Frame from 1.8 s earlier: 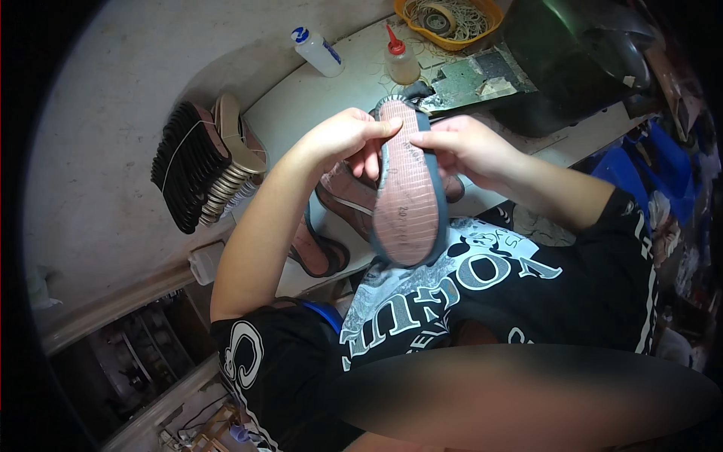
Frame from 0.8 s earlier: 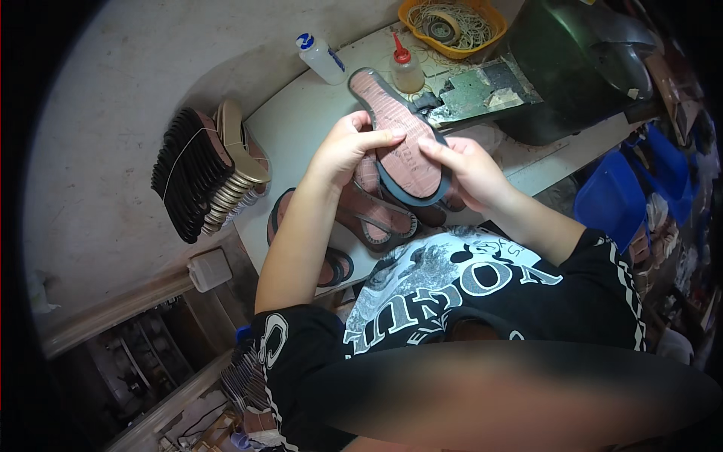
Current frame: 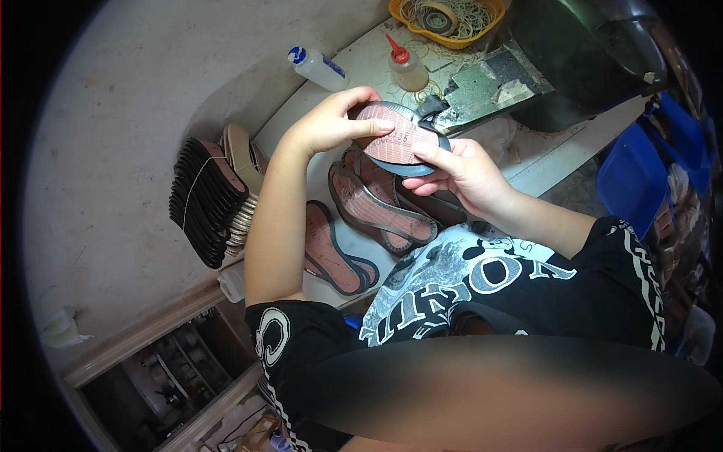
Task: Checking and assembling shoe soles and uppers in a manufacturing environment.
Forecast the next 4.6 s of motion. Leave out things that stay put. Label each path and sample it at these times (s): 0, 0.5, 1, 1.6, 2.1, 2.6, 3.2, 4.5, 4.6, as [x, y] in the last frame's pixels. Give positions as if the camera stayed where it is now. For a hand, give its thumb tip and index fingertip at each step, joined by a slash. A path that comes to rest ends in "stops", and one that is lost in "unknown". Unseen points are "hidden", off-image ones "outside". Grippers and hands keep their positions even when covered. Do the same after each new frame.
pink insole with dark grey edging: [395, 136] [386, 150] [424, 184] [421, 167] [394, 154] [375, 223] [417, 258] [363, 233] [364, 233]
left hand: [390, 130]/[383, 115] [382, 145]/[360, 145] [412, 146]/[404, 177] [403, 142]/[392, 169] [358, 116]/[373, 133] [365, 182]/[390, 206] [428, 219]/[446, 245] [420, 255]/[424, 236] [417, 253]/[420, 236]
right hand: [422, 145]/[407, 157] [418, 136]/[404, 155] [422, 164]/[411, 173] [450, 200]/[437, 201] [422, 203]/[419, 206] [407, 211]/[423, 211] [452, 237]/[444, 234] [462, 246]/[428, 198] [462, 244]/[427, 199]

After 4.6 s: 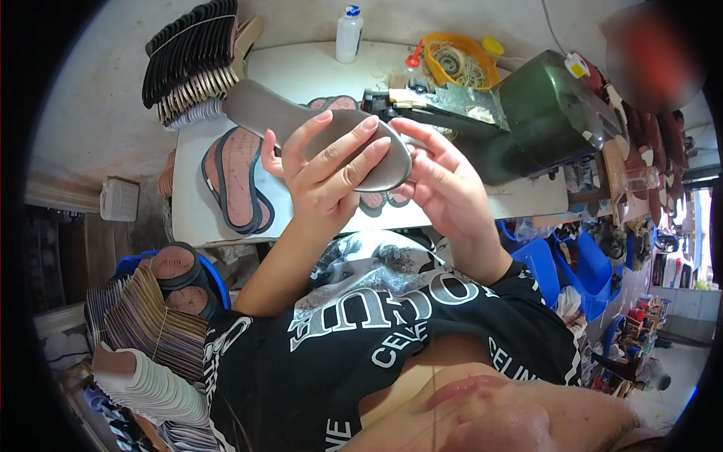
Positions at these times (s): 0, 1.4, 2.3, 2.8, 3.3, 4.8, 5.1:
pink insole with dark grey edging: [319, 133] [306, 154] [326, 144] hidden hidden hidden hidden
pink insole with dark grey edging: [238, 179] [238, 179] [239, 167] [336, 108] [392, 137] [389, 96] [382, 98]
left hand: [365, 162]/[381, 142] [348, 180]/[359, 124] [249, 183]/[214, 166] [324, 119]/[308, 109] [382, 99]/[390, 93] [392, 88]/[392, 59] [388, 97]/[383, 78]
right hand: [420, 157]/[400, 122] [392, 143]/[389, 113] [394, 189]/[380, 190] [348, 151]/[344, 120] [405, 129]/[384, 124] [402, 118]/[380, 127] [399, 110]/[376, 118]

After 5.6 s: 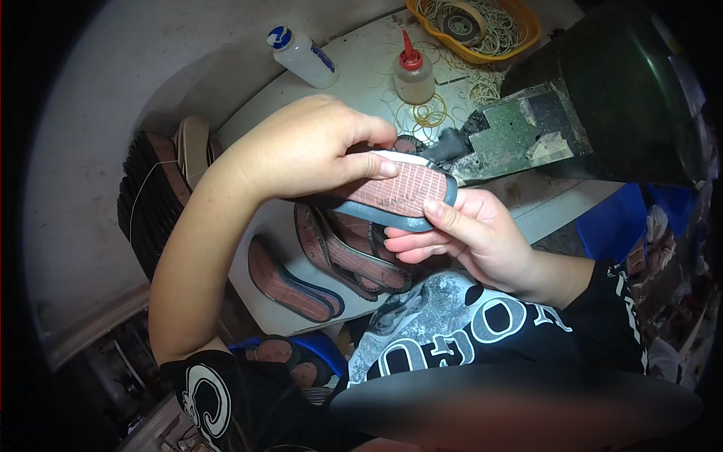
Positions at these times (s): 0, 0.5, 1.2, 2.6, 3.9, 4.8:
pink insole with dark grey edging: [378, 190] [358, 233] [428, 220] [394, 183] [420, 210] [368, 277]
left hand: [391, 175]/[368, 156] [393, 185]/[366, 189] [401, 146]/[376, 189] [401, 173]/[384, 143] [415, 190]/[364, 210] [351, 274]/[358, 239]
right hand: [431, 202]/[396, 212] [432, 185]/[407, 203] [444, 289]/[424, 271] [426, 205]/[396, 218] [454, 236]/[454, 248] [428, 281]/[432, 262]

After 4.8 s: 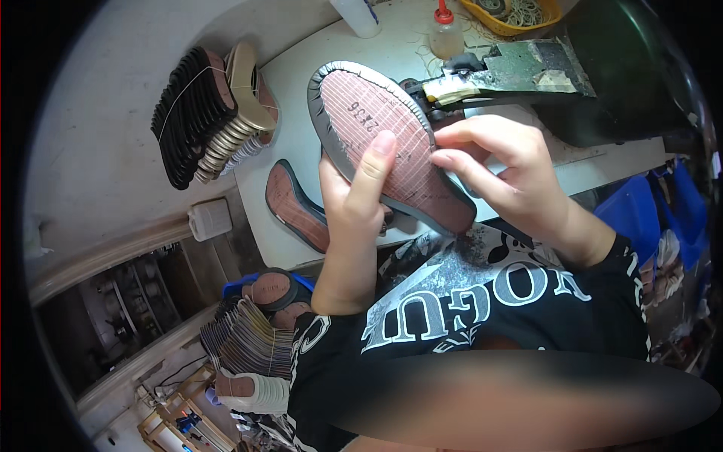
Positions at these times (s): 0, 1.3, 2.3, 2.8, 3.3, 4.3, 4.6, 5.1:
pink insole with dark grey edging: [390, 149] [384, 143] [440, 113] [370, 151] [347, 133] stops
pink insole with dark grey edging: [296, 208] [296, 208] [296, 208] [298, 209] [356, 179] [435, 132] [446, 124] [446, 99]
left hand: [376, 132]/[386, 113] [406, 145]/[395, 124] [410, 59]/[397, 60] [293, 189]/[268, 203] [356, 181]/[304, 146] [411, 114]/[395, 99] [396, 77]/[393, 75] [397, 47]/[405, 51]
right hand: [445, 164]/[450, 150] [453, 132]/[456, 125] [472, 155]/[458, 165] [405, 196]/[421, 197] [392, 193]/[380, 148] [451, 132]/[455, 147] [485, 82]/[454, 107] [474, 158]/[454, 174]

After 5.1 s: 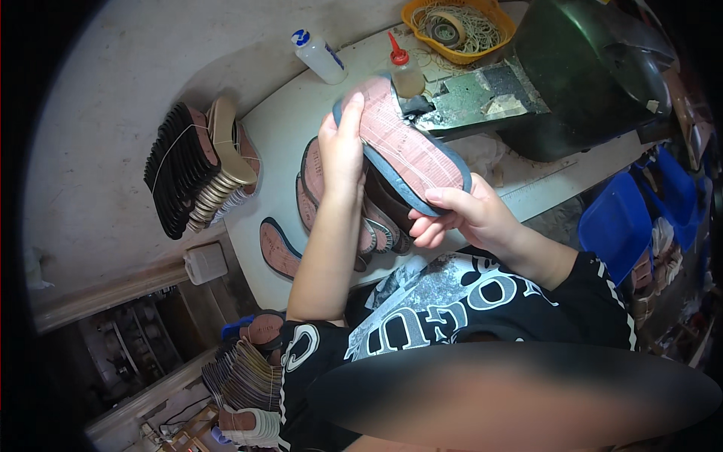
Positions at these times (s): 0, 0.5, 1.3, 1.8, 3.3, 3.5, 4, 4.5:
pink insole with dark grey edging: [398, 147] [380, 126] [345, 153] [362, 197] [380, 129] [379, 125] [366, 123] [342, 144]
left hand: [356, 96]/[366, 98] [380, 127]/[380, 85] [381, 141]/[353, 139] [388, 140]/[378, 164] [379, 116]/[370, 123] [372, 105]/[338, 104] [368, 123]/[369, 115] [355, 139]/[333, 145]
right hand: [433, 198]/[417, 213] [402, 152]/[386, 178] [407, 124]/[381, 150] [401, 133]/[384, 158] [393, 195]/[382, 213] [395, 164]/[373, 180] [402, 139]/[373, 165] [400, 129]/[374, 151]

